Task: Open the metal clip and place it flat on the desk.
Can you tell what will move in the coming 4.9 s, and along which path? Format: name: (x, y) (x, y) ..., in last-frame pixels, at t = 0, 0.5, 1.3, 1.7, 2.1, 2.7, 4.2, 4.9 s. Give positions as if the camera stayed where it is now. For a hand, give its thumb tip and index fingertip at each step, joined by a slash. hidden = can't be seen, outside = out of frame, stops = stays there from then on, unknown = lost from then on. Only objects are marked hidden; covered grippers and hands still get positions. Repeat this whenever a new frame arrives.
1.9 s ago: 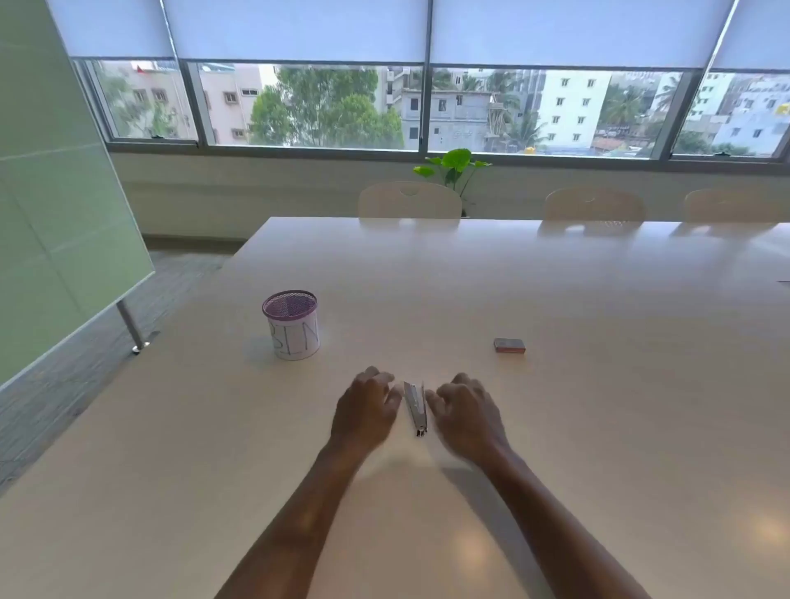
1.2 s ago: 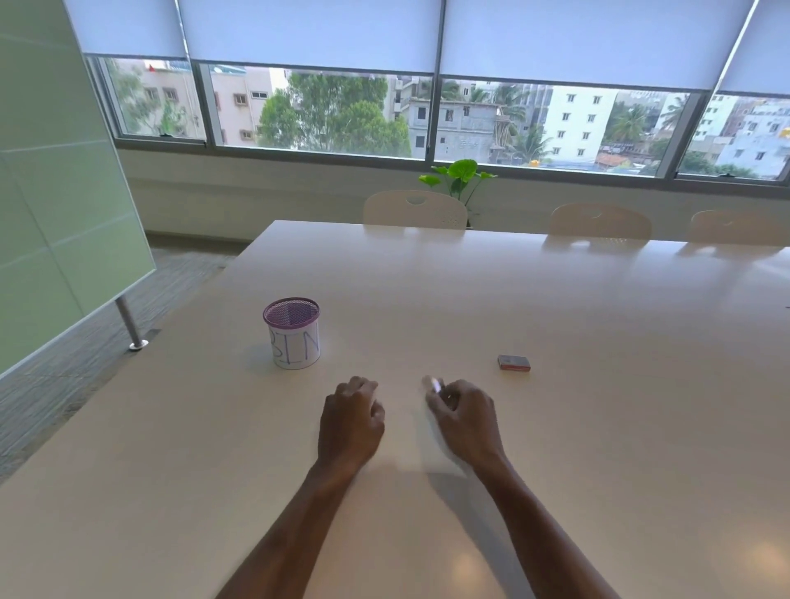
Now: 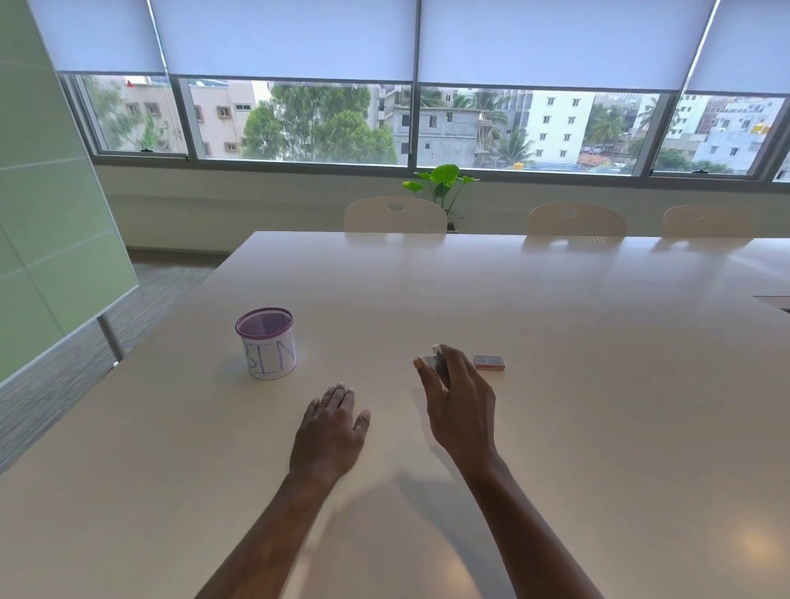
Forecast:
small metal stapler (hinged clip): (439, 367) (442, 365) (442, 366) (439, 370) (404, 381) (391, 393) (386, 393) (410, 426)
left hand: (364, 406)/(349, 384) (365, 407)/(350, 384) (365, 406)/(350, 383) (364, 407)/(351, 385) (374, 385)/(382, 390) (370, 390)/(391, 399) (366, 394)/(388, 406) (405, 399)/(420, 417)
right hand: (422, 360)/(435, 351) (424, 360)/(438, 350) (425, 360)/(436, 355) (415, 367)/(431, 355) (392, 385)/(394, 385) (379, 396)/(382, 395) (395, 377)/(391, 382) (427, 360)/(401, 367)

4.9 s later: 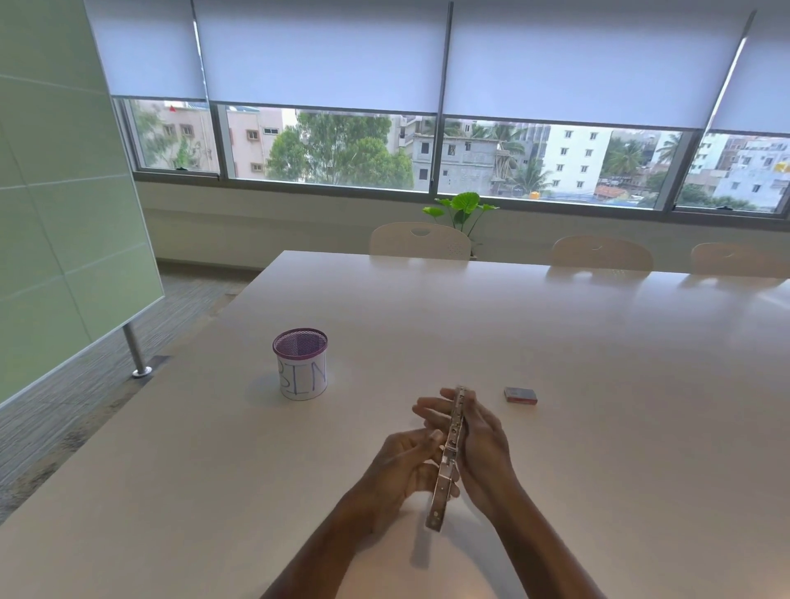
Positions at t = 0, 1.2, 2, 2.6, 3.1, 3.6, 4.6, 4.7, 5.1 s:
small metal stapler (hinged clip): (448, 458) (434, 447) (433, 450) (433, 458) stops
left hand: (445, 430)/(459, 449) (431, 424)/(446, 431) (431, 427)/(445, 438) (430, 434)/(446, 444) (430, 430)/(445, 441) (428, 428)/(441, 440) (432, 430)/(448, 445) stops
right hand: (466, 391)/(438, 396) (436, 413)/(436, 386) (434, 415)/(428, 387) (440, 419)/(432, 406) (440, 423)/(434, 422) (438, 421)/(436, 419) (439, 424)/(455, 400) (442, 425)/(455, 397) (445, 418)/(455, 398)

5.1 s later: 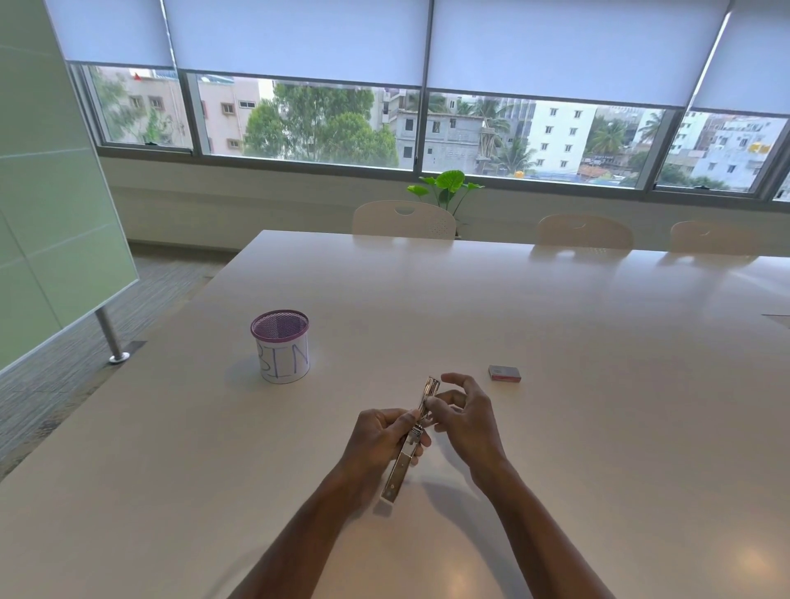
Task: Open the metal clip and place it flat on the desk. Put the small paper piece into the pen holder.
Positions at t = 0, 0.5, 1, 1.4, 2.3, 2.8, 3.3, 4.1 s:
small metal stapler (hinged clip): (411, 438) (430, 411) (376, 408) (369, 389) (399, 403) (399, 423) (392, 427) (395, 428)
left hand: (418, 409)/(433, 425) (424, 416)/(414, 422) (378, 383)/(387, 391) (361, 380)/(365, 381) (351, 413)/(348, 402) (352, 436)/(350, 425) (349, 437)/(349, 425) (311, 419)/(300, 396)
right hand: (430, 398)/(439, 378) (458, 393)/(412, 407) (451, 388)/(413, 406) (422, 398)/(401, 403) (436, 415)/(430, 411) (432, 435)/(424, 426) (431, 428)/(431, 409) (406, 471)/(426, 471)

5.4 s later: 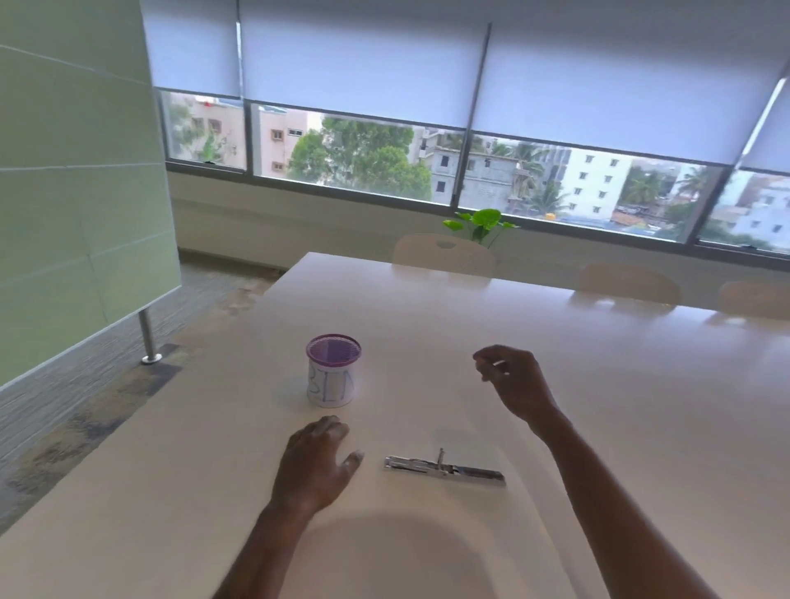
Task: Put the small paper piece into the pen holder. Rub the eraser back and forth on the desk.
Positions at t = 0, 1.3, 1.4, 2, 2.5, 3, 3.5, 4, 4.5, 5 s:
left hand: (362, 451)/(349, 430) (553, 398)/(543, 399) (549, 404)/(544, 402) (542, 408)/(543, 411) (535, 403)/(536, 408) (536, 404)/(537, 407) (541, 404)/(543, 407) (542, 406)/(543, 409) (541, 407)/(543, 411) (552, 402)/(552, 407)
right hand: (480, 365)/(473, 362) (554, 421)/(557, 412) (552, 423)/(555, 412) (566, 421)/(560, 418) (573, 417)/(568, 414) (572, 420)/(567, 421) (571, 417)/(563, 421) (572, 423)/(566, 423) (572, 422)/(566, 422) (575, 426)/(558, 420)

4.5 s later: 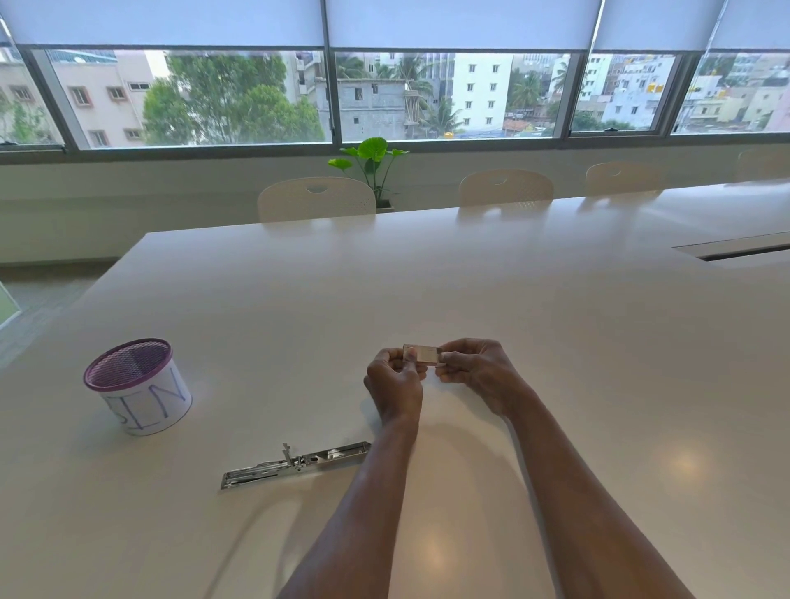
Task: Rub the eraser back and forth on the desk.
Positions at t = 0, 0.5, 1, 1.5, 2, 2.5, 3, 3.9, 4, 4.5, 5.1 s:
left hand: (409, 350)/(412, 354) (416, 344)/(417, 348) (412, 345)/(413, 353) (408, 346)/(410, 351) (402, 346)/(407, 351) (402, 348)/(406, 352) (401, 349)/(405, 352) (399, 347)/(403, 348) (399, 347)/(403, 348) (397, 347)/(399, 347) (394, 346)/(391, 347)
right hand: (441, 358)/(439, 358) (446, 360)/(430, 359) (440, 357)/(433, 357) (439, 355)/(438, 357) (440, 351)/(437, 353) (441, 349)/(437, 350) (435, 353)/(438, 354) (434, 346)/(431, 349) (436, 342)/(432, 344) (469, 336)/(468, 334) (432, 340)/(421, 345)

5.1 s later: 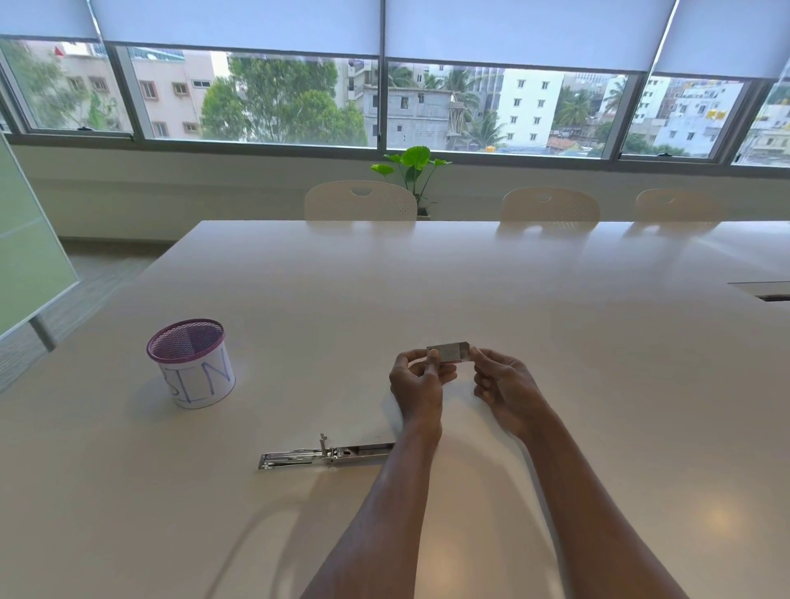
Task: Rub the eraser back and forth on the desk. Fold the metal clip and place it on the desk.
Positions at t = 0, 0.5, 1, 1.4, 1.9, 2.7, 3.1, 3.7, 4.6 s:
small eraser-like staple box: (449, 353) (450, 355) (447, 356) (450, 358) (465, 358) (457, 375) stops
left hand: (432, 352)/(428, 353) (439, 353)/(433, 346) (435, 356)/(433, 350) (437, 356)/(434, 351) (398, 325)/(396, 308) (240, 451)/(240, 440) (276, 472)/(274, 438) (277, 455)/(277, 434) (277, 462)/(277, 445)
right hand: (471, 351)/(458, 355) (465, 354)/(463, 356) (467, 365)/(469, 345) (462, 372)/(462, 351) (481, 370)/(478, 357) (501, 367)/(505, 361) (472, 413)/(466, 395) (369, 470)/(388, 462) (387, 461)/(376, 455)

